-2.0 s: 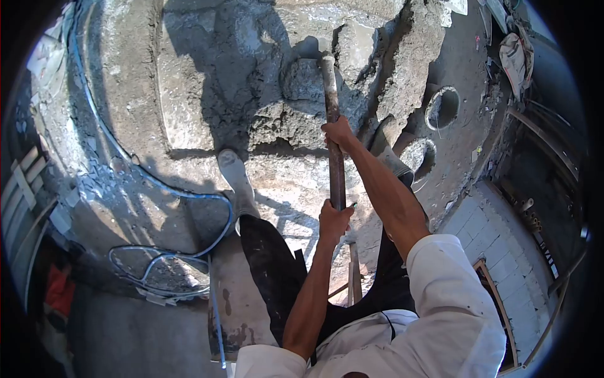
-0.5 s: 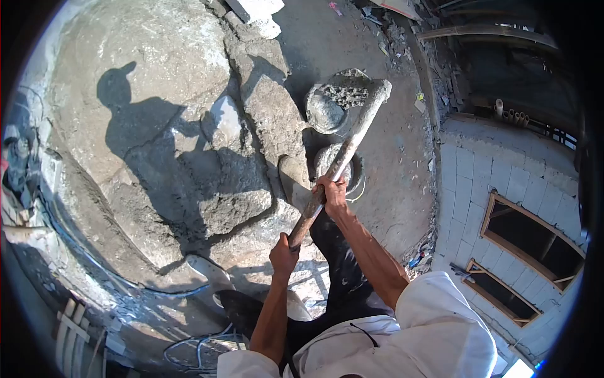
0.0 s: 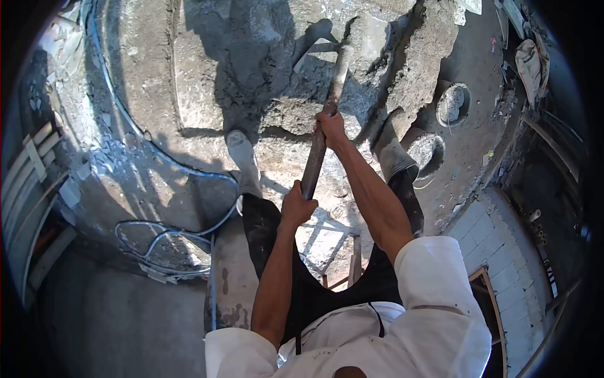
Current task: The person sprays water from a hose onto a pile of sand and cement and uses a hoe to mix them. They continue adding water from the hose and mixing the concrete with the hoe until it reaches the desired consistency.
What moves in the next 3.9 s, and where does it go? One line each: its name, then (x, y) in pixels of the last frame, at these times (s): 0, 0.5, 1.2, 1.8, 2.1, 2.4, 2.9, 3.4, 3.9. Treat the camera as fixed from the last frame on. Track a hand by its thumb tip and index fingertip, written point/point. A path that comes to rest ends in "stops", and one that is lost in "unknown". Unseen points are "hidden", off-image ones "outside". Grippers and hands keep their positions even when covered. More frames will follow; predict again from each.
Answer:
long-handled hoe: (332, 102) (392, 124) (481, 158) (389, 84) (336, 60) (359, 35) stops
blue water hose: (210, 243) (210, 243) (210, 243) (210, 243) (210, 243) (210, 243) (210, 243) (188, 274) (209, 294)
left hand: (314, 198)/(304, 188) (455, 236)/(433, 241) (418, 201)/(419, 189) (413, 145)/(409, 146) (371, 128)/(352, 109) (230, 290)/(215, 287) (245, 354)/(244, 351) (216, 337)/(208, 328) (235, 366)/(231, 365)
right hand: (316, 112)/(319, 115) (389, 137)/(391, 144) (474, 163)/(474, 165) (450, 189)/(451, 170) (439, 239)/(449, 227) (403, 169)/(399, 175) (290, 317)/(285, 308) (237, 351)/(232, 349) (245, 365)/(238, 360)

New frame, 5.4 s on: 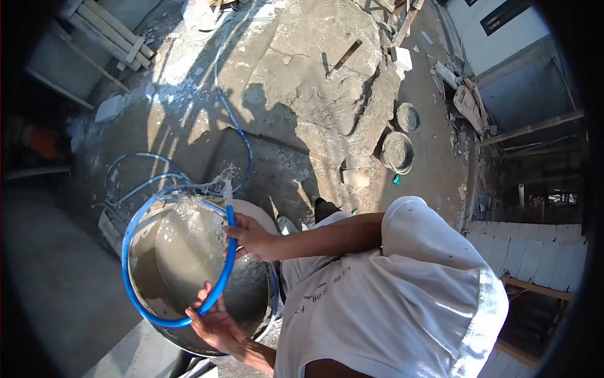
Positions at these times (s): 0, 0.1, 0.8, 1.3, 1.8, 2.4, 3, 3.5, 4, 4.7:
blue water hose: (179, 323) (213, 283) (270, 217) (276, 192) (299, 180) (294, 186) (267, 196) (222, 225) (229, 216) (284, 162)
left hand: (186, 314)/(199, 300) (234, 266)/(254, 256) (334, 105)/(329, 111) (324, 99)/(326, 94) (298, 74)/(296, 70) (324, 86)/(325, 83) (333, 123)/(330, 128) (334, 125)/(332, 129) (314, 101)/(309, 103) (274, 207)/(263, 195)
right hand: (223, 227)/(223, 223) (272, 169)/(272, 163) (341, 139)/(343, 130) (338, 120)/(338, 113) (332, 101)/(327, 92) (349, 104)/(347, 101) (337, 101)/(338, 98) (341, 76)/(337, 82) (315, 82)/(314, 83) (351, 66)/(356, 56)

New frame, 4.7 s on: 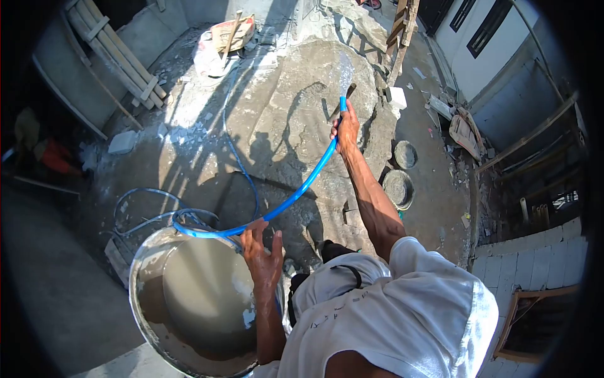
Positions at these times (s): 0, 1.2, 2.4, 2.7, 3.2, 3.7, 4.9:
blue water hose: (288, 202) (285, 187) (284, 189) (282, 185) (279, 185) (277, 184) (289, 173)
left hand: (278, 232)/(268, 221) (283, 248)/(278, 240) (280, 243)/(271, 238) stops
right hand: (342, 109)/(346, 99) (330, 95)/(332, 87) (317, 94)/(319, 85) (318, 90)/(319, 83) (317, 89)/(319, 87) (319, 88)/(320, 89) (344, 96)/(346, 97)

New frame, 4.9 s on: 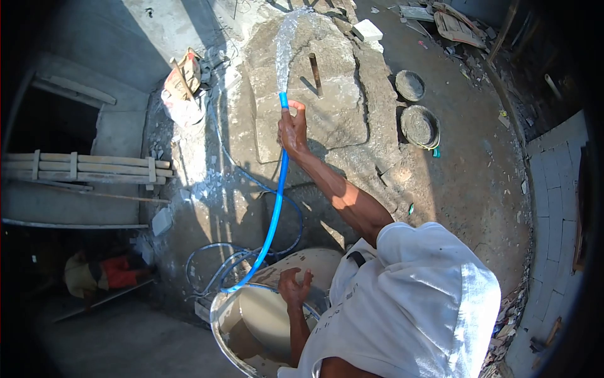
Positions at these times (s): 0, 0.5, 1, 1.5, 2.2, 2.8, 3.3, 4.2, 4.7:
right hand: (282, 105)/(287, 103) (282, 105)/(287, 102) (292, 110)/(294, 106) (299, 113)/(301, 110) (271, 108)/(275, 105) (270, 109)/(273, 107) (268, 109)/(272, 106) (255, 99)/(259, 95) (259, 101)/(262, 96)

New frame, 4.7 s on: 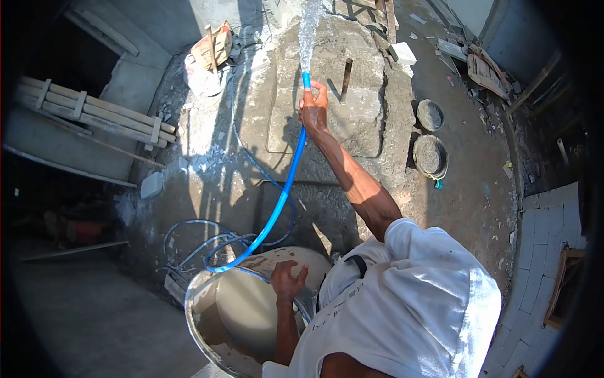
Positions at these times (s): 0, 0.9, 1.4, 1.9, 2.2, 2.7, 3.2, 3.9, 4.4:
blue water hose: (280, 202) (286, 207) (292, 211) stops
right hand: (305, 85)/(308, 82) (306, 94)/(308, 92) (311, 104)/(312, 102) (314, 107)/(316, 105) (319, 105)/(321, 103) (326, 104)/(327, 104) (320, 104)/(321, 104) stops

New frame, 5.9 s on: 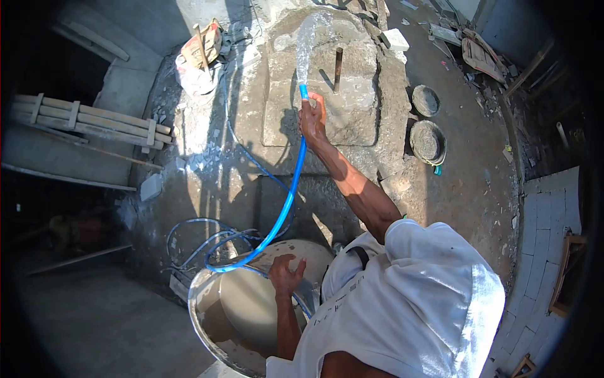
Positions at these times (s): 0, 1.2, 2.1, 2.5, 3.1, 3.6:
blue water hose: (285, 208) (284, 204) (286, 204) (285, 205) (271, 195) (266, 191)
right hand: (303, 97)/(305, 94) (285, 95)/(286, 90) (286, 97)/(287, 93) (286, 96)/(288, 91) (276, 79)/(278, 73) (267, 73)/(268, 67)

